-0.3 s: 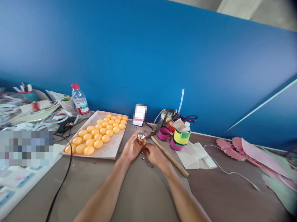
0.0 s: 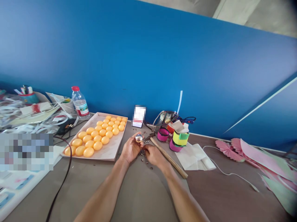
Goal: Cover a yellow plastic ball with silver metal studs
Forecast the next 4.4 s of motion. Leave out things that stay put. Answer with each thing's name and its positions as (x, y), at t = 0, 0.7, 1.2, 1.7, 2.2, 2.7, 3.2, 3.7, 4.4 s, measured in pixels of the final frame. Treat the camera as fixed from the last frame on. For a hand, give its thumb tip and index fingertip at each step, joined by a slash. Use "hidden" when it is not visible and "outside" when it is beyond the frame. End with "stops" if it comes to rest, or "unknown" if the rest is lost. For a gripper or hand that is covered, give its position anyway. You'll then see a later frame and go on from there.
yellow ball with silver studs: (139, 138) (140, 140) (141, 140) (143, 141) (144, 141) (144, 141) (144, 142) (143, 140) (144, 139)
left hand: (136, 136)/(140, 133) (137, 136)/(142, 135) (138, 137)/(142, 135) (141, 139)/(144, 136) (141, 139)/(145, 136) (141, 140)/(145, 136) (143, 141)/(145, 137) (142, 140)/(143, 134) (143, 142)/(143, 134)
right hand: (147, 151)/(142, 151) (148, 145)/(149, 144) (149, 144)/(149, 144) (149, 143)/(150, 142) (148, 143)/(149, 144) (147, 143)/(149, 144) (147, 143)/(150, 143) (151, 142)/(152, 144) (150, 152)/(147, 152)

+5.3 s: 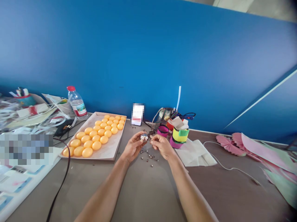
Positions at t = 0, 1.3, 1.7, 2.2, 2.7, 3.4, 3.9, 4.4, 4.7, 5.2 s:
left hand: (144, 141)/(143, 133) (147, 144)/(148, 135) (147, 144)/(148, 136) (148, 144)/(148, 137) (147, 144)/(146, 134) (149, 143)/(148, 135) (148, 143)/(148, 135) (139, 137)/(147, 133) (141, 139)/(146, 133) (142, 138)/(142, 135)
right hand: (151, 142)/(153, 141) (150, 142)/(151, 141) (150, 142)/(152, 142) (150, 141)/(153, 141) (150, 142)/(148, 136) stops

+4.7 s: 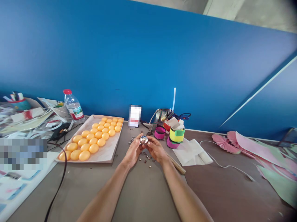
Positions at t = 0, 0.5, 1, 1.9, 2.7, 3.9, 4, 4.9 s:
yellow ball with silver studs: (144, 141) (138, 139) (133, 137) (137, 138) (139, 139) (141, 141) (141, 141) (140, 138)
left hand: (139, 140)/(143, 134) (140, 140)/(139, 136) (134, 137)/(133, 130) (136, 138)/(137, 134) (139, 140)/(140, 135) (142, 141)/(142, 137) (142, 142)/(142, 137) (138, 139)/(140, 135)
right hand: (147, 143)/(146, 137) (146, 143)/(145, 138) (142, 150)/(140, 146) (144, 150)/(141, 151) (146, 141)/(146, 139) (145, 142)/(148, 142) (145, 142)/(148, 142) (145, 153)/(144, 152)

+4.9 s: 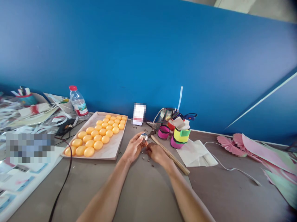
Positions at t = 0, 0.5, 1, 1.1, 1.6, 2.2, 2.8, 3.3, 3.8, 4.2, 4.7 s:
left hand: (143, 137)/(144, 133) (143, 138)/(144, 133) (146, 141)/(146, 133) (146, 142)/(146, 133) (146, 142)/(146, 133) (145, 140)/(145, 133) (145, 140)/(144, 133) (147, 140)/(146, 133) (148, 141)/(147, 134) stops
right hand: (148, 151)/(147, 151) (149, 150)/(148, 150) (152, 148)/(149, 146) (152, 148)/(149, 147) (154, 145)/(151, 146) (152, 149)/(151, 150) (154, 145)/(151, 146) (152, 141)/(152, 139) (150, 141)/(150, 141) stops

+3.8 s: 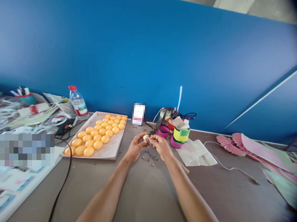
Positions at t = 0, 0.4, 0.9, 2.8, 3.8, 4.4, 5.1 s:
yellow ball with silver studs: (146, 138) (147, 139) (145, 139) (155, 143) (145, 137) (142, 136) (142, 136)
left hand: (148, 141)/(147, 134) (149, 142)/(147, 135) (148, 142)/(146, 134) (155, 147)/(156, 139) (145, 138)/(145, 135) (138, 134)/(143, 134) (138, 135)/(143, 131)
right hand: (150, 140)/(150, 140) (150, 141)/(151, 142) (149, 140)/(151, 142) (151, 140)/(152, 142) (148, 140)/(148, 136) (149, 146)/(149, 144) (151, 140)/(150, 142)

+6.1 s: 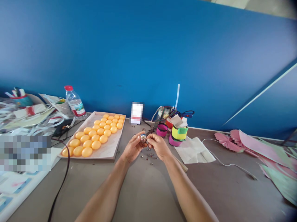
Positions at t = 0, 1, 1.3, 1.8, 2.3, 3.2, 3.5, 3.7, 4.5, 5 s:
left hand: (141, 137)/(144, 133) (139, 136)/(139, 132) (141, 138)/(141, 131) (144, 140)/(143, 132) (147, 142)/(145, 133) (147, 142)/(144, 134) (146, 143)/(144, 135) (146, 143)/(145, 135) (143, 137)/(141, 132) (139, 135)/(140, 132)
right hand: (148, 140)/(148, 139) (147, 153)/(145, 151) (149, 147)/(145, 146) (151, 139)/(149, 137) (150, 139)/(151, 139) (147, 140)/(147, 140) (147, 140)/(149, 141) (147, 140)/(149, 141) (150, 153)/(149, 149) (150, 144)/(149, 145)

